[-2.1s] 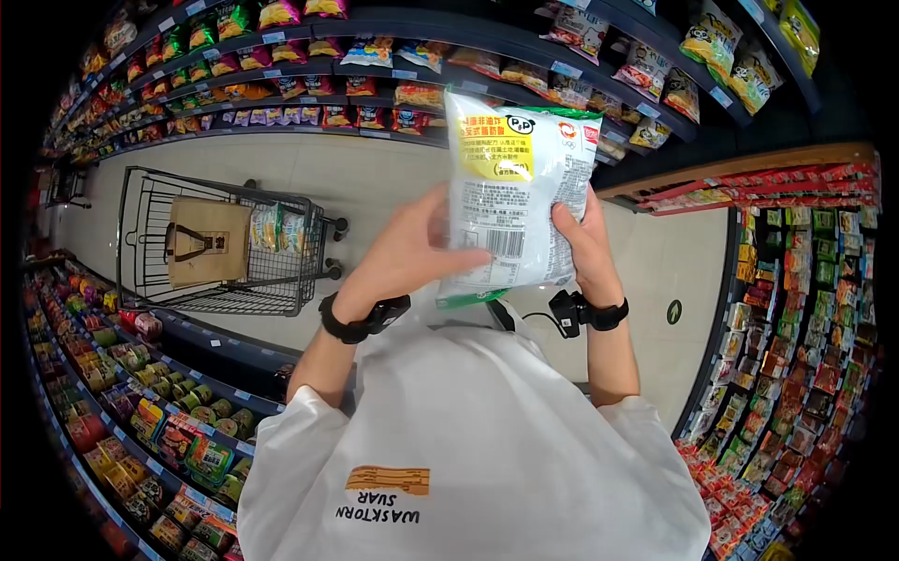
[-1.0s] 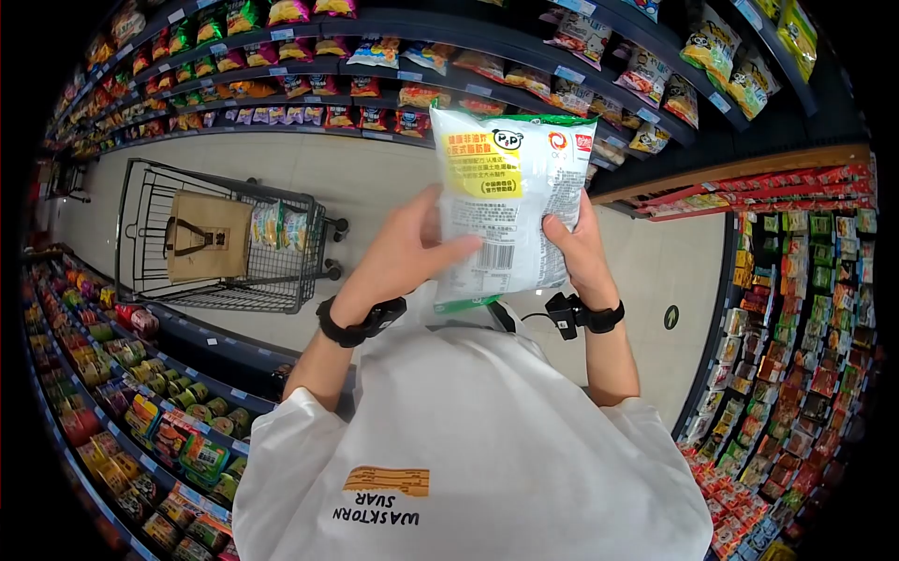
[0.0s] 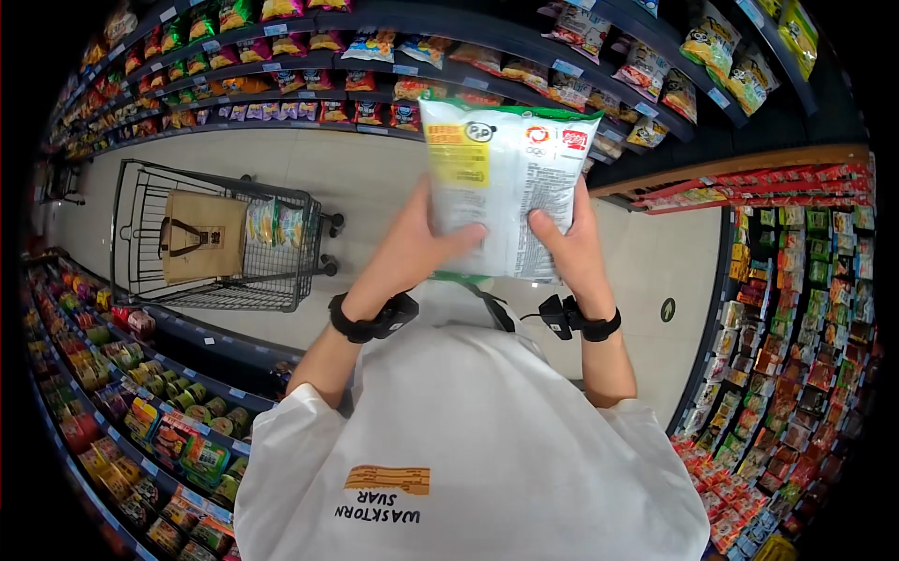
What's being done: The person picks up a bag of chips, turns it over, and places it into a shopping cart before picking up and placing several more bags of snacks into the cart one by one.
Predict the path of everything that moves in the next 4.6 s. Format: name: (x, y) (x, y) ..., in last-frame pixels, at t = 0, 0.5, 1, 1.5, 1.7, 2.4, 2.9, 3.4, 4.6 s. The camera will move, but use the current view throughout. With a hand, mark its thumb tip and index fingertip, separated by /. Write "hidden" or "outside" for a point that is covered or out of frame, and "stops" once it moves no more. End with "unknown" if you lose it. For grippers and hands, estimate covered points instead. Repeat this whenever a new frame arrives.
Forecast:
left hand: (480, 236)/(461, 179) (499, 220)/(447, 159) (563, 219)/(553, 178) (643, 263)/(635, 210) (632, 241)/(622, 198) (593, 112)/(581, 103) (619, 147)/(606, 136) (606, 235)/(591, 211) (386, 354)/(387, 323)
right hand: (529, 214)/(546, 164) (557, 207)/(584, 161) (627, 281)/(632, 232) (663, 258)/(659, 242) (658, 241)/(656, 224) (648, 122)/(639, 117) (688, 175)/(665, 158) (658, 247)/(651, 215) (456, 360)/(461, 313)

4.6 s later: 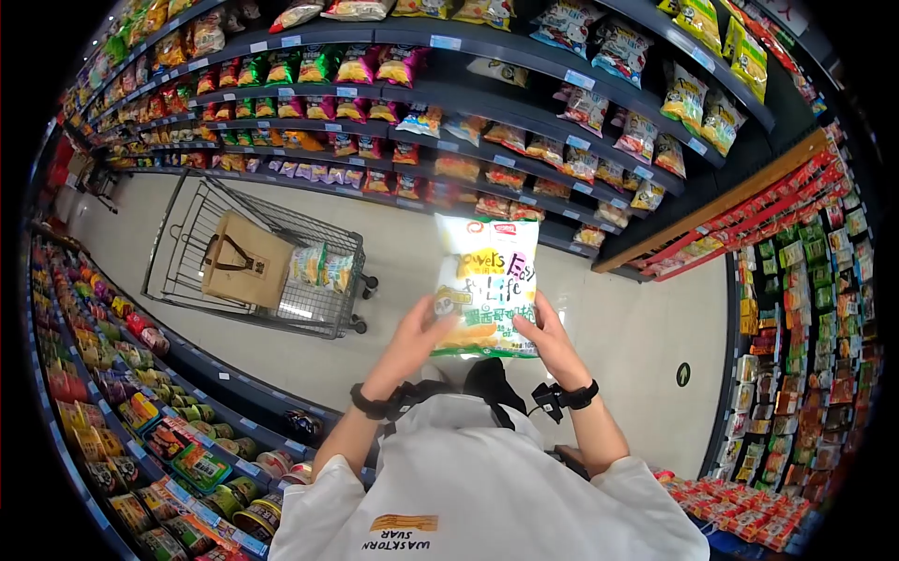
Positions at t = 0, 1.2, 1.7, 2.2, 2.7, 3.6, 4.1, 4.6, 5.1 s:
left hand: (452, 319)/(452, 301) outside outside outside (398, 411)/(390, 386) (434, 344)/(416, 305) (433, 347)/(430, 308) (447, 342)/(442, 303) (466, 337)/(463, 296)
right hand: (514, 319)/(515, 289) (504, 322)/(510, 287) (500, 314)/(509, 279) (504, 311)/(511, 278) (504, 312)/(515, 274) (482, 345)/(488, 309) (493, 343)/(496, 308) (502, 335)/(504, 302) (519, 329)/(521, 303)

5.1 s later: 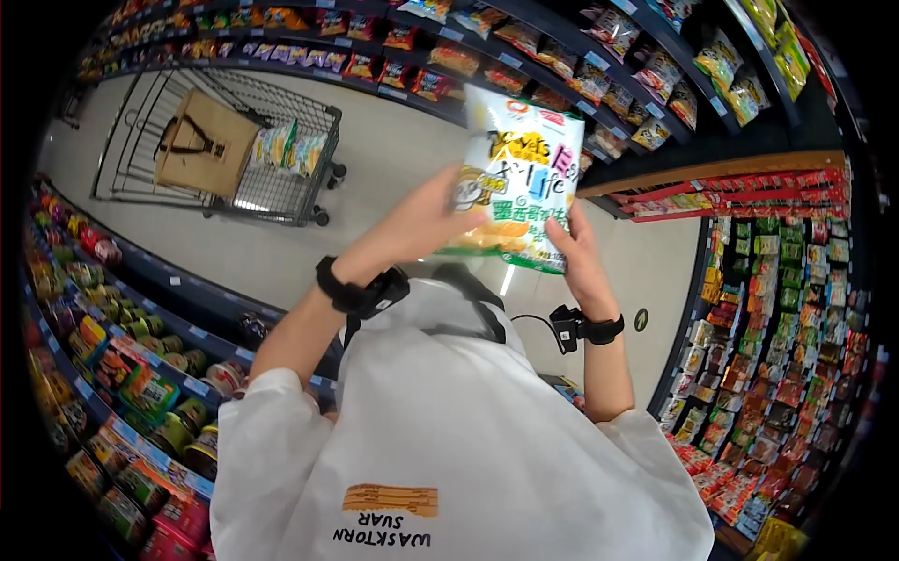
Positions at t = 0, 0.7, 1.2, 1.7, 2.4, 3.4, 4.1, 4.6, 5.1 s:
left hand: (485, 217)/(482, 168) (473, 209)/(462, 175) (484, 208)/(481, 179) (489, 204)/(483, 162) (482, 213)/(478, 197) (580, 128)/(573, 125) (546, 75)/(536, 75) (540, 72)/(536, 70) (570, 81)/(567, 79)
right hand: (547, 220)/(547, 192) (526, 213)/(525, 195) (529, 218)/(529, 202) (540, 209)/(545, 183) (523, 233)/(526, 207) (610, 149)/(602, 136) (569, 93)/(564, 89) (567, 83)/(563, 83) (602, 89)/(596, 86)

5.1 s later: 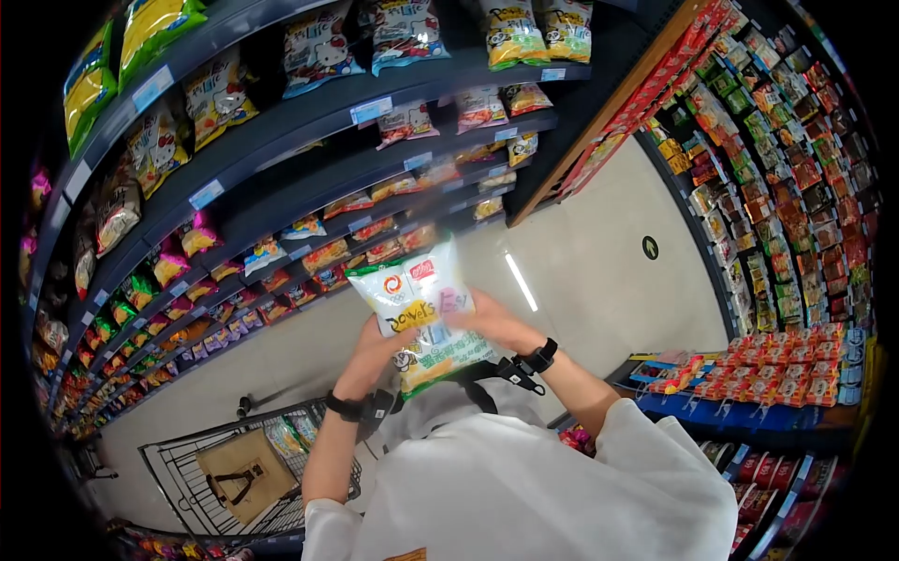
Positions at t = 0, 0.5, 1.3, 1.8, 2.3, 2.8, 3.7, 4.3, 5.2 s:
left hand: (415, 332)/(412, 309) (477, 286)/(474, 270) (494, 231)/(492, 231) (394, 221)/(396, 214) (328, 218)/(334, 209) (352, 201)/(352, 186) (491, 129)/(457, 117) (350, 179)/(316, 166) (204, 242)/(188, 225)
right hand: (446, 321)/(438, 292) (505, 284)/(493, 260) (523, 229)/(509, 224) (425, 216)/(416, 209) (355, 213)/(355, 202) (382, 190)/(383, 177) (515, 128)/(500, 99) (359, 157)/(354, 126) (226, 187)/(231, 166)

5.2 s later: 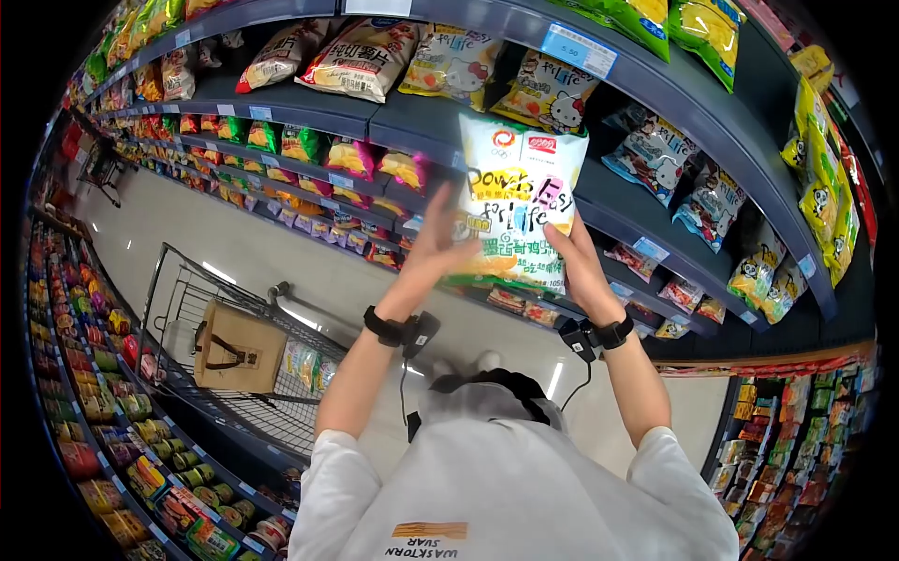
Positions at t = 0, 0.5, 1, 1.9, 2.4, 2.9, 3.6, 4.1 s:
left hand: (476, 243)/(457, 193) (452, 202)/(434, 168) (425, 198)/(404, 162) (375, 240)/(385, 232) (467, 324)/(452, 286) (527, 383)/(512, 352) (480, 377)/(471, 355) (494, 343)/(488, 321)
right hand: (546, 226)/(548, 196) (533, 164)/(526, 142) (517, 137)/(511, 123) (449, 184)/(460, 157) (528, 306)/(534, 263) (572, 373)/(568, 345) (509, 380)/(516, 348) (537, 336)/(548, 316)

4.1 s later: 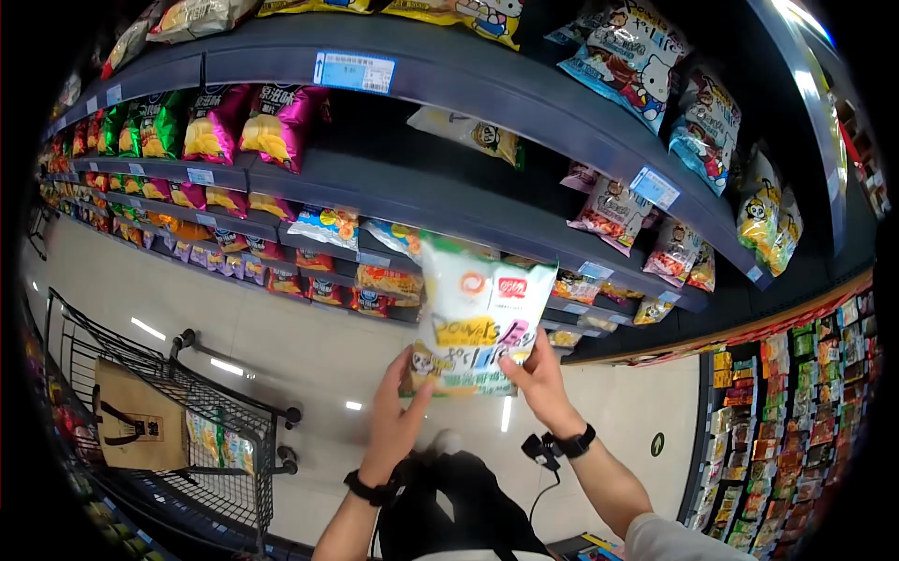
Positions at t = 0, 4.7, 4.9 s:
left hand: (430, 384)/(413, 350) (429, 166)/(432, 159) (441, 192)/(442, 180)
right hand: (501, 359)/(511, 323) (510, 204)/(508, 194) (485, 198)/(476, 182)

